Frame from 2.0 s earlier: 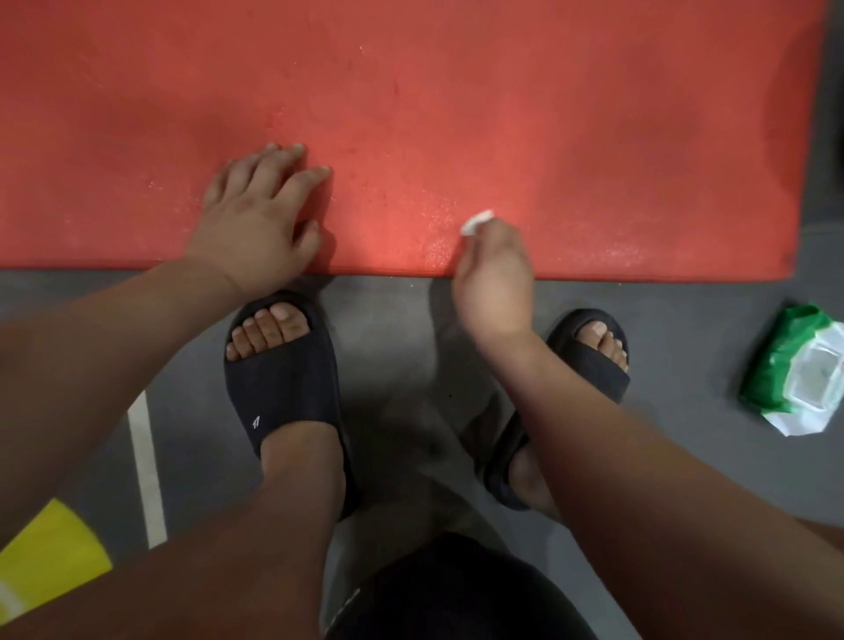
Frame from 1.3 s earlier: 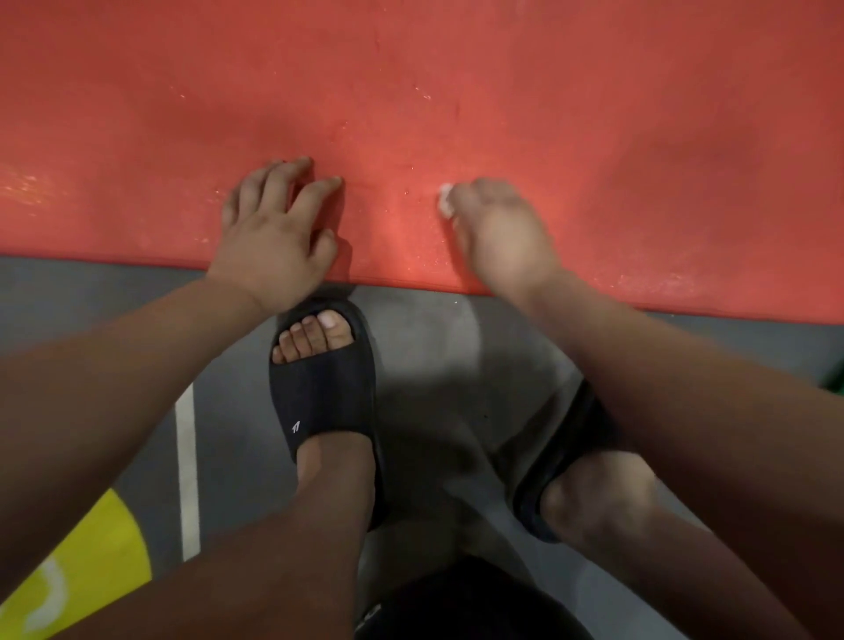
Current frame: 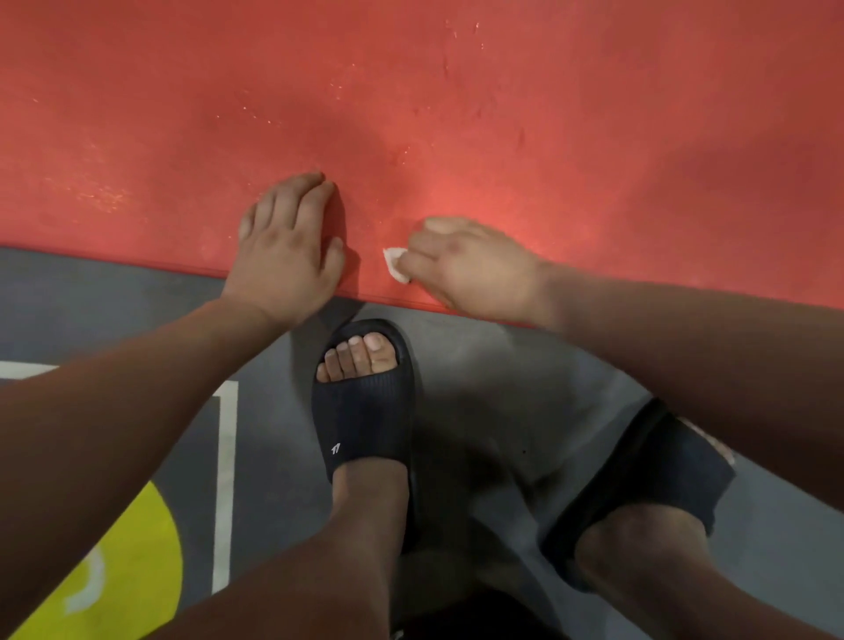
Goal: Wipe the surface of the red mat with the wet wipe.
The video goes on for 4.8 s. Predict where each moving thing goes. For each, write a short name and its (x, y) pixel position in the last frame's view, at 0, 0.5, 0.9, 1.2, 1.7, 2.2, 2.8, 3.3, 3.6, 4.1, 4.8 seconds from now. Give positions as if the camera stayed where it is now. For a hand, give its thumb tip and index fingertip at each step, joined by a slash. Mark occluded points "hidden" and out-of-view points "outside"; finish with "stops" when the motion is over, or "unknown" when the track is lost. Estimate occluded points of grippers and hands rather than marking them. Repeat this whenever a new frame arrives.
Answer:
white wet wipe: (397, 264) (379, 226) (362, 247) (384, 131) (355, 183) (378, 245) (546, 85) (579, 109) (555, 188) (498, 105) (483, 52)
left hand: (335, 243)/(321, 186) (331, 246)/(320, 189) (321, 251)/(309, 198) (314, 254)/(299, 200) (302, 257)/(291, 202) (308, 254)/(293, 205) (389, 171)/(370, 131) (429, 140)/(414, 95) (429, 142)/(414, 94) (405, 75)/(390, 30) (397, 30)/outside
right hand: (419, 271)/(413, 268) (410, 234)/(399, 233) (389, 257)/(376, 256) (408, 148)/(386, 139) (382, 197)/(363, 193) (411, 255)/(378, 237) (562, 88)/(547, 85) (590, 109)/(578, 101) (572, 193)/(555, 173) (512, 125)/(497, 115) (493, 51)/(496, 58)

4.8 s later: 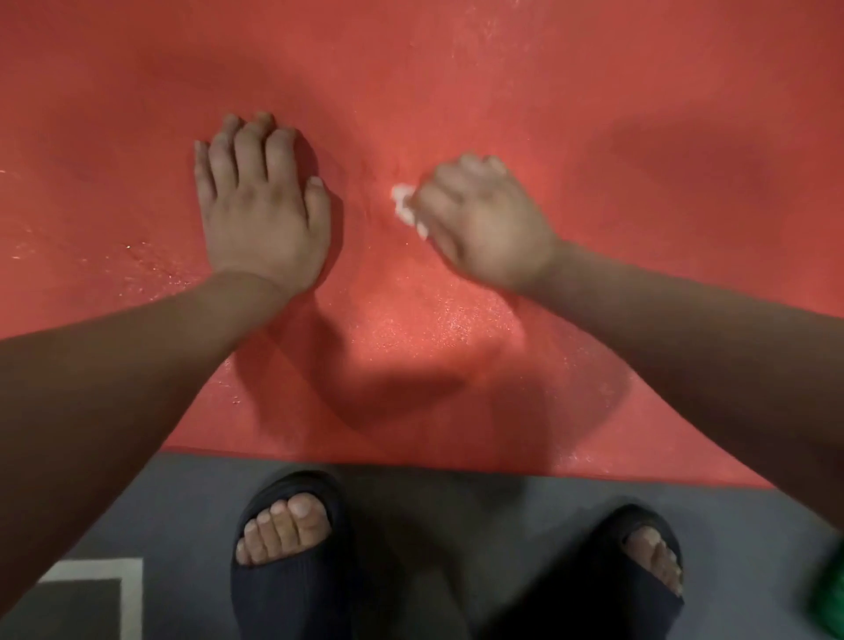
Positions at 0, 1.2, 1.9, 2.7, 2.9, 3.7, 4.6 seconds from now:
white wet wipe: (405, 206) (346, 215) (364, 173) (414, 197) (524, 90) (435, 97) (366, 66)
right hand: (414, 208)/(420, 207) (362, 222)/(352, 220) (376, 176)/(374, 175) (435, 211)/(418, 199) (536, 93)/(538, 91) (447, 103)/(452, 103) (379, 73)/(379, 66)

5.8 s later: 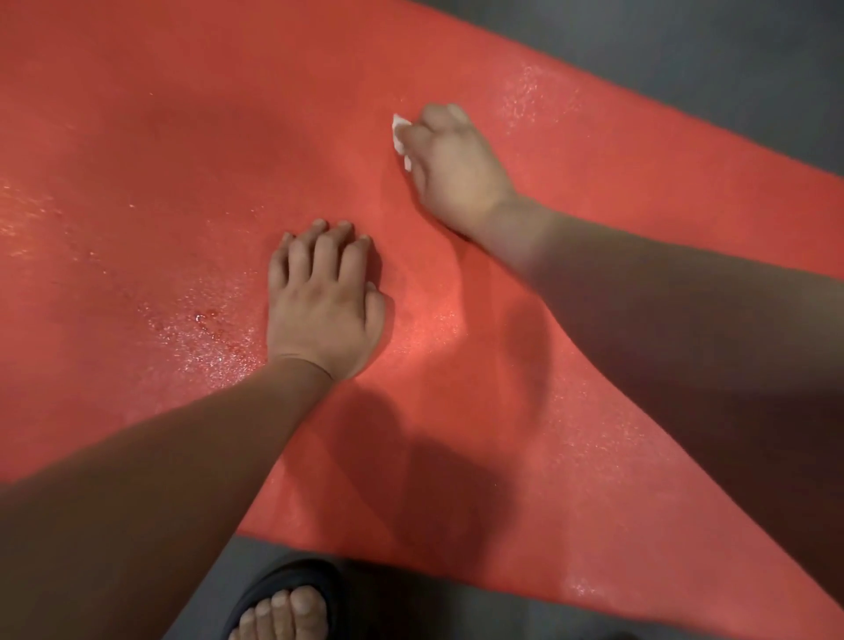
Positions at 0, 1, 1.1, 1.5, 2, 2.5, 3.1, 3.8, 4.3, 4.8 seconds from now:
white wet wipe: (401, 137) (400, 121) (400, 150) (456, 243) (547, 116) (577, 105) (573, 92) (601, 84) (652, 106) (626, 127)
left hand: (366, 285)/(353, 240) (367, 287)/(352, 241) (369, 286)/(354, 242) (377, 277)/(350, 253) (417, 195)/(390, 152) (411, 187)/(386, 137) stops
right hand: (415, 150)/(408, 149) (410, 118)/(400, 131) (412, 149)/(398, 161) (472, 254)/(456, 239) (555, 132)/(545, 126) (587, 115)/(582, 114) (584, 105)/(579, 99) (621, 85)/(612, 90) (659, 123)/(648, 120) (634, 140)/(629, 124)

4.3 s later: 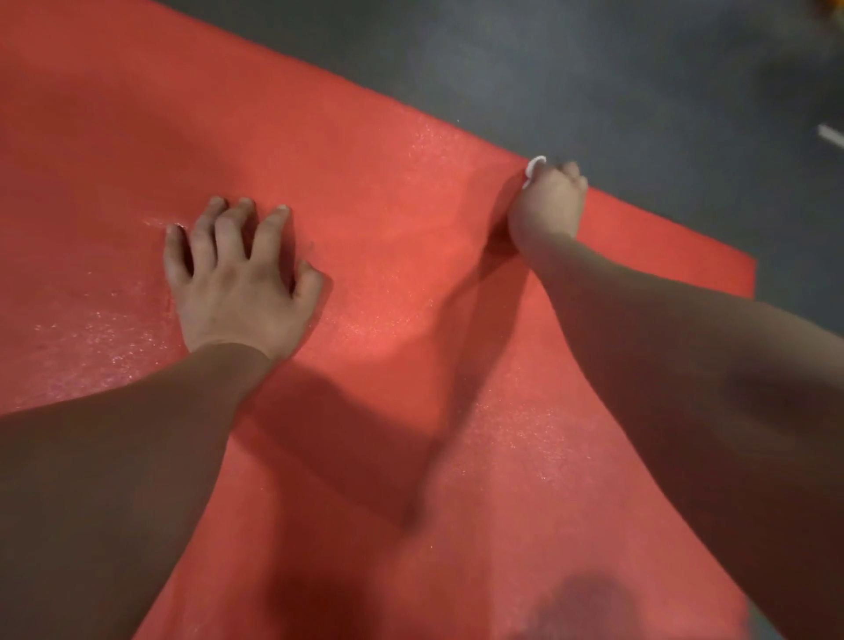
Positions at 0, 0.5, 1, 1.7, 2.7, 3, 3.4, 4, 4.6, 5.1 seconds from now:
white wet wipe: (534, 168) (513, 188) (462, 207) (474, 238) (358, 281) (358, 281) (398, 339) (409, 355) (463, 357) (497, 308)
left hand: (305, 261)/(272, 208) (302, 263)/(271, 209) (297, 261)/(268, 208) (289, 259)/(267, 209) (271, 250)/(267, 210) (272, 256)/(259, 218) (398, 343)/(401, 335) (396, 375)/(404, 370) (467, 369)/(463, 361) (483, 315)/(484, 305)
right hand: (541, 186)/(532, 180) (519, 202)/(516, 185) (473, 223)/(465, 206) (475, 256)/(483, 234) (466, 318)/(464, 300) (465, 320)/(474, 305) (468, 320)/(479, 307) (468, 321)/(478, 308) (548, 430)/(558, 421) (545, 426)/(556, 416)

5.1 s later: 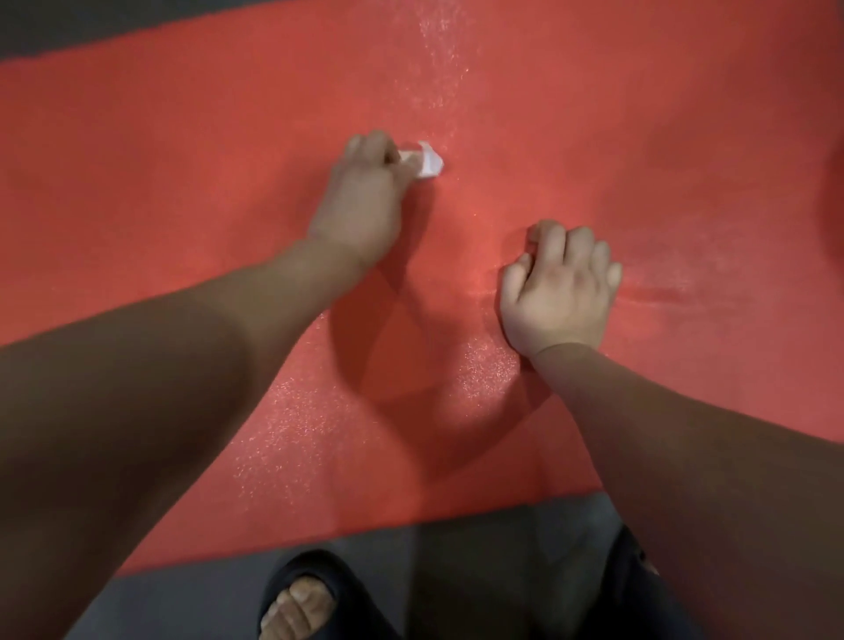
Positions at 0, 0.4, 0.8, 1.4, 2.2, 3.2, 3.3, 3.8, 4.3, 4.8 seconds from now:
white wet wipe: (425, 161) (467, 144) (464, 283) (408, 252) (434, 362) (320, 391) (330, 281) (331, 489) (322, 423) (316, 373)
left hand: (396, 172)/(406, 164) (444, 160)/(457, 140) (429, 315)/(447, 281) (380, 290)/(391, 241) (397, 408)/(438, 374) (242, 458)/(245, 402) (243, 459)/(247, 402) (247, 465)/(251, 408) (285, 490)/(295, 430) (285, 487)/(293, 432)
right hand: (526, 262)/(541, 246) (526, 264)/(543, 247) (526, 264)/(542, 247) (506, 335)/(518, 317) (510, 391)/(497, 370) (323, 408)/(320, 397) (331, 299)/(328, 296) (342, 505)/(325, 489) (335, 453)/(318, 436) (328, 401)/(320, 384)

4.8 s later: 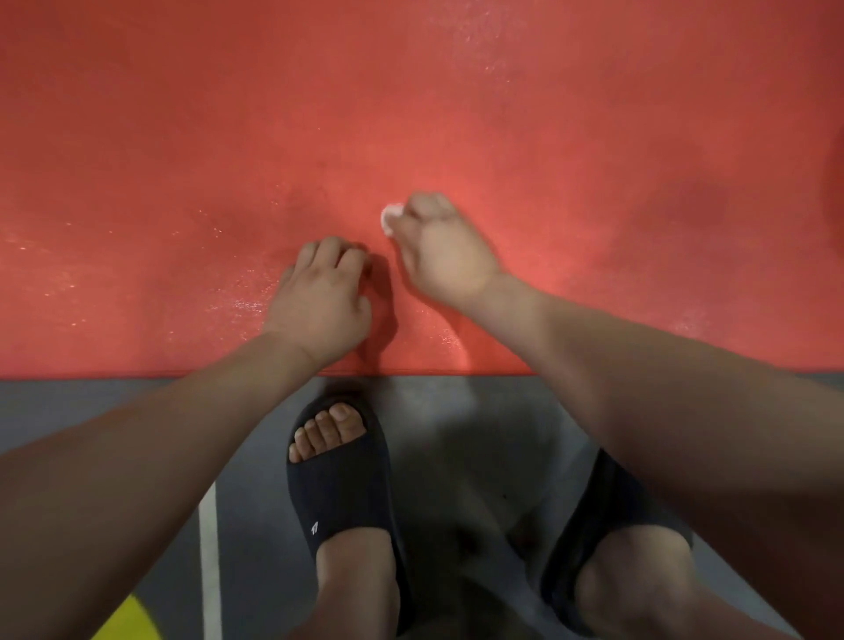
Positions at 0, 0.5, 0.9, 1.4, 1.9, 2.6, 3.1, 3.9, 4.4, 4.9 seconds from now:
white wet wipe: (392, 218) (462, 220) (585, 218) (585, 229) (334, 261) (268, 203) (245, 223) (310, 246) (305, 156) (271, 162)
left hand: (357, 297)/(358, 270) (377, 311)/(379, 277) (391, 321)/(397, 276) (395, 323)/(398, 278) (230, 334)/(225, 294) (198, 333)/(199, 294) (190, 337)/(198, 297) (194, 343)/(198, 298) (196, 342)/(196, 300) (195, 344)/(187, 301)
right hand: (406, 235)/(395, 225) (466, 235)/(463, 231) (594, 227)/(590, 217) (594, 241)/(583, 235) (342, 271)/(341, 262) (272, 207)/(279, 201) (260, 225)/(251, 216) (328, 235)/(309, 217) (321, 165)/(315, 153) (287, 168)/(291, 164)

